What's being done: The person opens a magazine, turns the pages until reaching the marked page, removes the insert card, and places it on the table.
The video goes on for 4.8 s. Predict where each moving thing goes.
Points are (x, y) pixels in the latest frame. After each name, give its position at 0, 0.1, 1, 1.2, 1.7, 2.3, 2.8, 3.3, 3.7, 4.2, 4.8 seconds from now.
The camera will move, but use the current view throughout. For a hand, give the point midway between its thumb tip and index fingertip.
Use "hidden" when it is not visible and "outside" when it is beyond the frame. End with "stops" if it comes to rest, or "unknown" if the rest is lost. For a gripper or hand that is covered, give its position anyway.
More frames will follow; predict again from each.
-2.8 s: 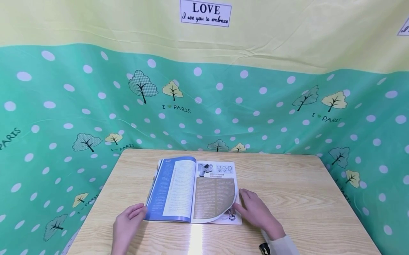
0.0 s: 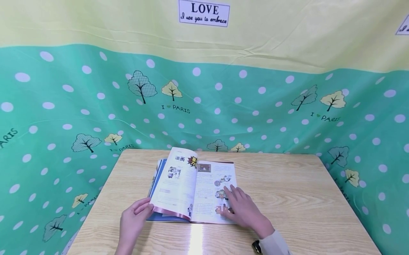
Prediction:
left hand: (148, 204) (145, 205) (138, 212) (138, 212) (134, 210) (147, 200) (173, 196) (189, 198) (190, 198) (183, 197) (158, 199)
right hand: (221, 201) (221, 204) (222, 211) (222, 211) (230, 199) (229, 196) (217, 195) (210, 194) (208, 194) (211, 194) (220, 198)

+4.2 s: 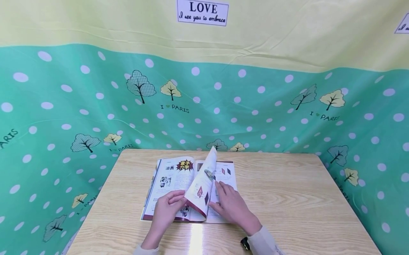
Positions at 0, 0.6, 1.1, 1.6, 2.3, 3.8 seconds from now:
left hand: (182, 197) (158, 199) (147, 202) (143, 206) (138, 208) (153, 199)
right hand: (210, 194) (219, 197) (223, 202) (222, 208) (223, 212) (232, 201)

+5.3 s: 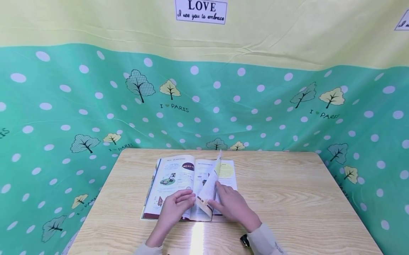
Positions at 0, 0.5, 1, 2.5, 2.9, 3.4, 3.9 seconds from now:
left hand: (191, 197) (193, 198) (183, 196) (137, 209) (138, 210) (133, 204) (150, 197)
right hand: (211, 192) (209, 193) (213, 195) (221, 211) (225, 207) (233, 197) (226, 195)

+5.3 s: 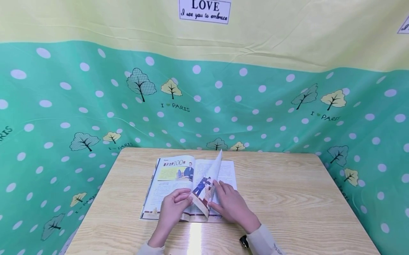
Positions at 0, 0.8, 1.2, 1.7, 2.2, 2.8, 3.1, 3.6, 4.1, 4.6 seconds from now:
left hand: (188, 196) (166, 196) (153, 199) (144, 204) (140, 207) (137, 212) (137, 213) (136, 214) (136, 212) (141, 204)
right hand: (209, 193) (217, 196) (220, 205) (219, 212) (220, 212) (220, 211) (221, 211) (229, 201) (237, 200) (227, 194)

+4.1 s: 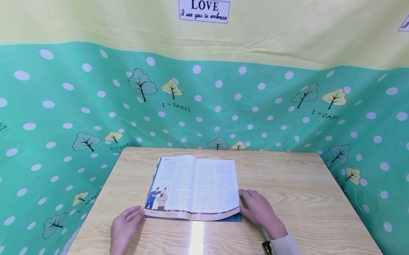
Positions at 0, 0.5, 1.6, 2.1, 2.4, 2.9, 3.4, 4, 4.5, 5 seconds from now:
left hand: (137, 211) (142, 203) (195, 196) (188, 196) (177, 195) (156, 196) (143, 200) (137, 208) stops
right hand: (237, 199) (228, 193) (209, 189) (213, 190) (217, 192) (219, 203) (221, 210) (221, 209) (226, 203) (231, 197)

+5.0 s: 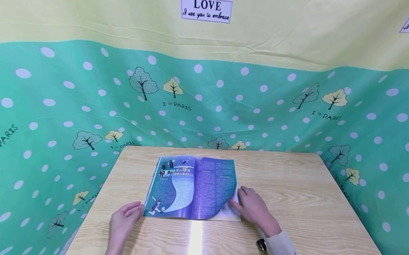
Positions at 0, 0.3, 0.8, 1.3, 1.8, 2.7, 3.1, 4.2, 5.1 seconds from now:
left hand: (137, 206) (151, 200) (184, 197) (192, 198) (180, 198) (143, 204) (138, 205) (138, 201) (190, 196)
right hand: (232, 197) (226, 193) (214, 196) (208, 195) (213, 198) (218, 211) (218, 210) (232, 192) (211, 190)

